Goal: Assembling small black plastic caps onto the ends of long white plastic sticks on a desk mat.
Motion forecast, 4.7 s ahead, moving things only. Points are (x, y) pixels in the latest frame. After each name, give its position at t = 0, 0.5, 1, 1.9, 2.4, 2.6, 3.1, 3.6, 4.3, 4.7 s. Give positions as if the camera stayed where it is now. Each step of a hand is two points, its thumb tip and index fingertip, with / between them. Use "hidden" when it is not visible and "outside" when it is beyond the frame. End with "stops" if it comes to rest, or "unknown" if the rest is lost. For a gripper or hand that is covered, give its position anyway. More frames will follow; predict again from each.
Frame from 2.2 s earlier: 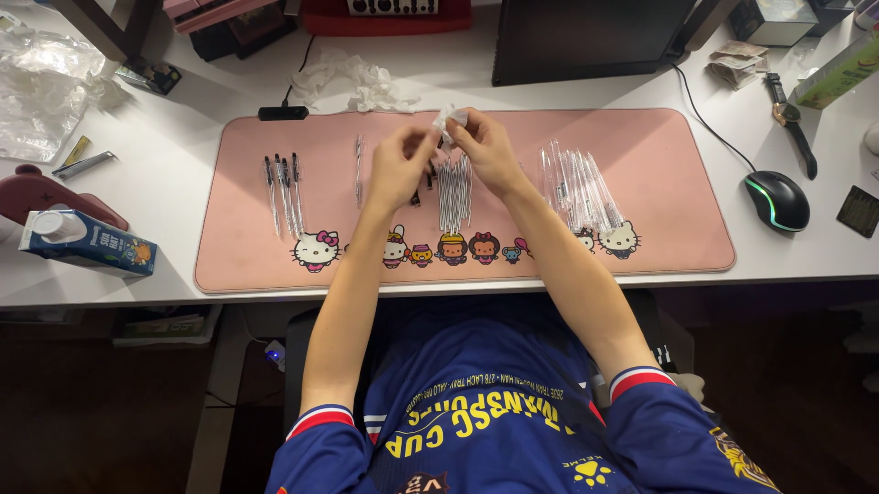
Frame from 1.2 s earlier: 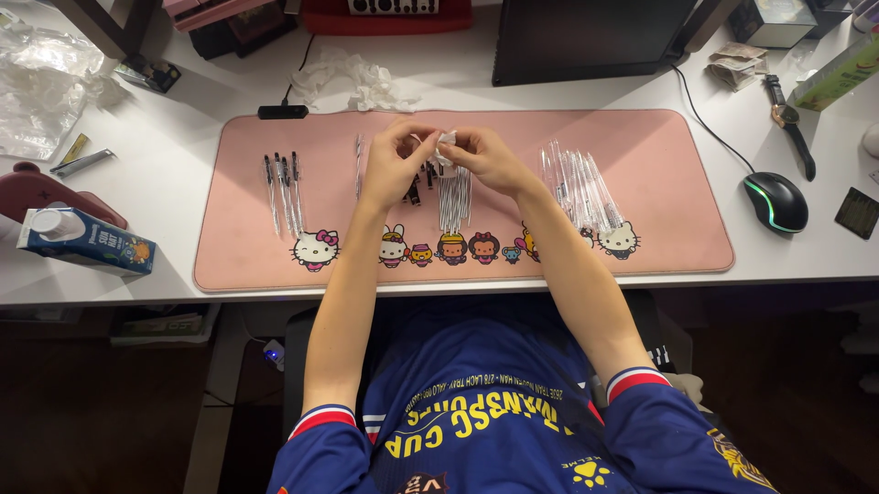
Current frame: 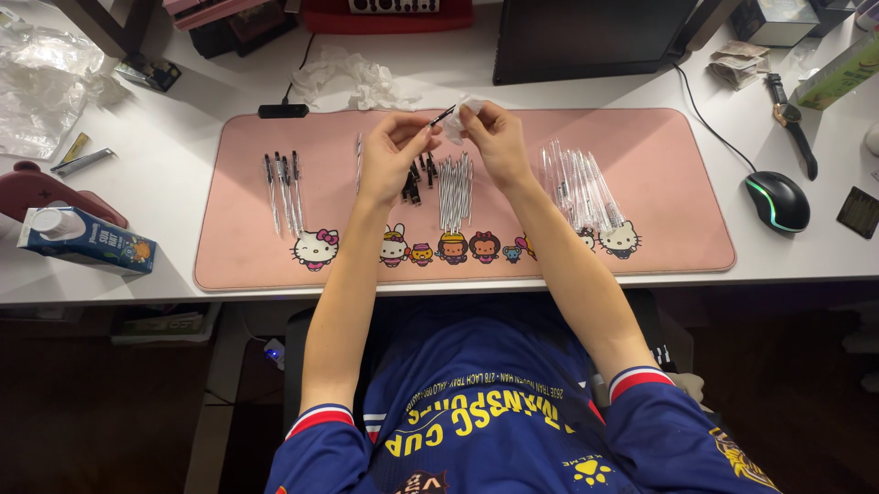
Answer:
black plastic pen cap: (442, 117) (442, 133) (438, 126) (437, 109) (442, 131) (443, 130) (437, 129) (432, 112) (434, 124) (430, 141)
left hand: (431, 129)/(427, 118) (446, 142)/(441, 132) (436, 132)/(430, 125) (431, 124)/(425, 117) (446, 138)/(439, 131) (446, 139)/(441, 131) (436, 132)/(433, 126) (420, 122)/(417, 117) (421, 122)/(415, 113) (423, 123)/(422, 111)
right hand: (457, 107)/(455, 114) (455, 113)/(454, 118) (446, 120)/(447, 125) (464, 100)/(462, 104) (451, 111)/(449, 115) (451, 113)/(450, 119) (442, 120)/(447, 121) (462, 102)/(463, 105) stops

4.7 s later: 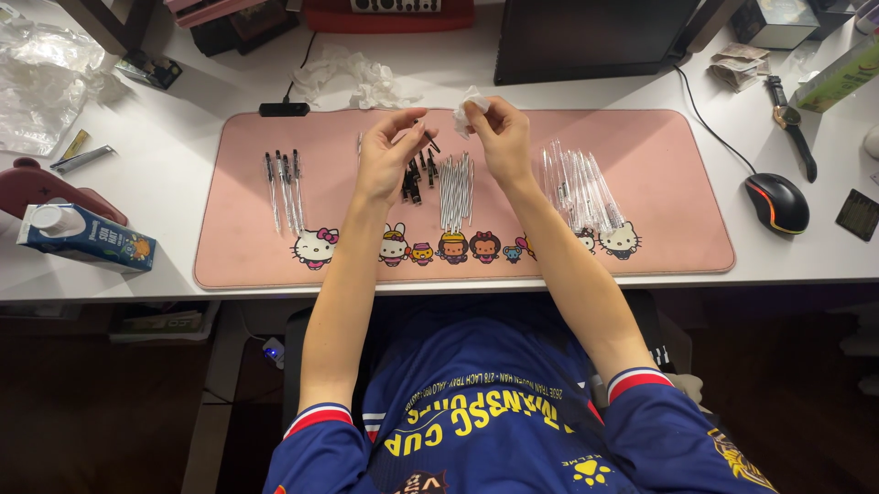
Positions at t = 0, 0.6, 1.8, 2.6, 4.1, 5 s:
crumpled white tissue: (467, 108) (467, 109) (466, 109) (446, 132) (448, 124) (452, 124)
left hand: (425, 123)/(424, 111) (426, 126)/(424, 112) (427, 128)/(426, 114) (425, 119)/(413, 116) (442, 131)/(428, 130) (451, 142)/(441, 138)
right hand: (465, 103)/(464, 107) (464, 104)/(463, 109) (466, 102)/(463, 111) (436, 132)/(437, 131) (440, 127)/(437, 125) (443, 122)/(443, 124)

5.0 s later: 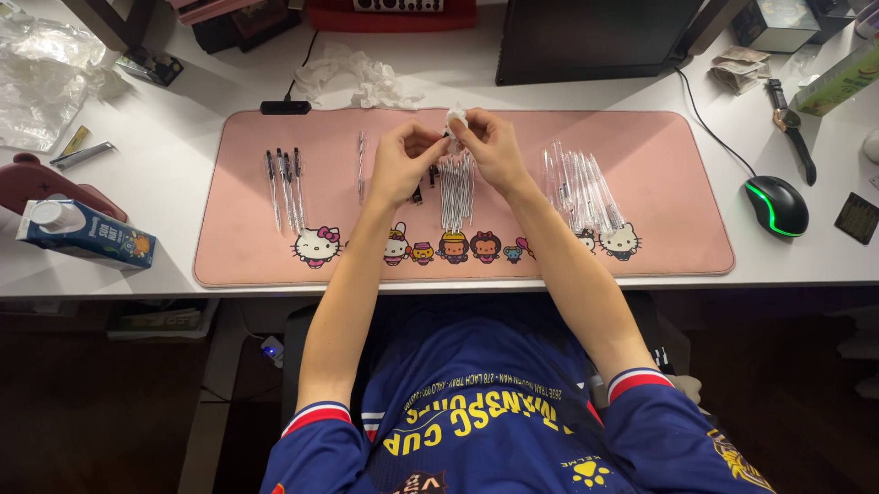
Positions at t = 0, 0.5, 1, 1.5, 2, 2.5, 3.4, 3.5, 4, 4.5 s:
crumpled white tissue: (455, 123) (451, 128) (457, 124) (459, 123) (452, 126) (456, 124) (466, 119) (472, 112) (465, 128) (481, 101)
black plastic pen cap: (445, 134) (442, 126) (446, 134) (443, 128) (415, 120) (431, 121) (438, 120) (435, 116) (446, 132) (418, 108)
left hand: (453, 141)/(444, 137) (439, 134)/(438, 133) (450, 140)/(446, 137) (442, 134)/(445, 131) (414, 117)/(408, 112) (426, 116)/(419, 117) (424, 119)/(427, 128) (420, 116)/(422, 126) (440, 130)/(437, 138) (400, 109)/(401, 110)
right hand: (446, 121)/(445, 123) (443, 124)/(447, 124) (451, 116)/(450, 121) (447, 112)/(449, 124) (448, 120)/(447, 120) (452, 118)/(450, 120) (459, 107)/(459, 119) (470, 100)/(469, 114) (451, 119)/(459, 133) (468, 105)/(471, 105)

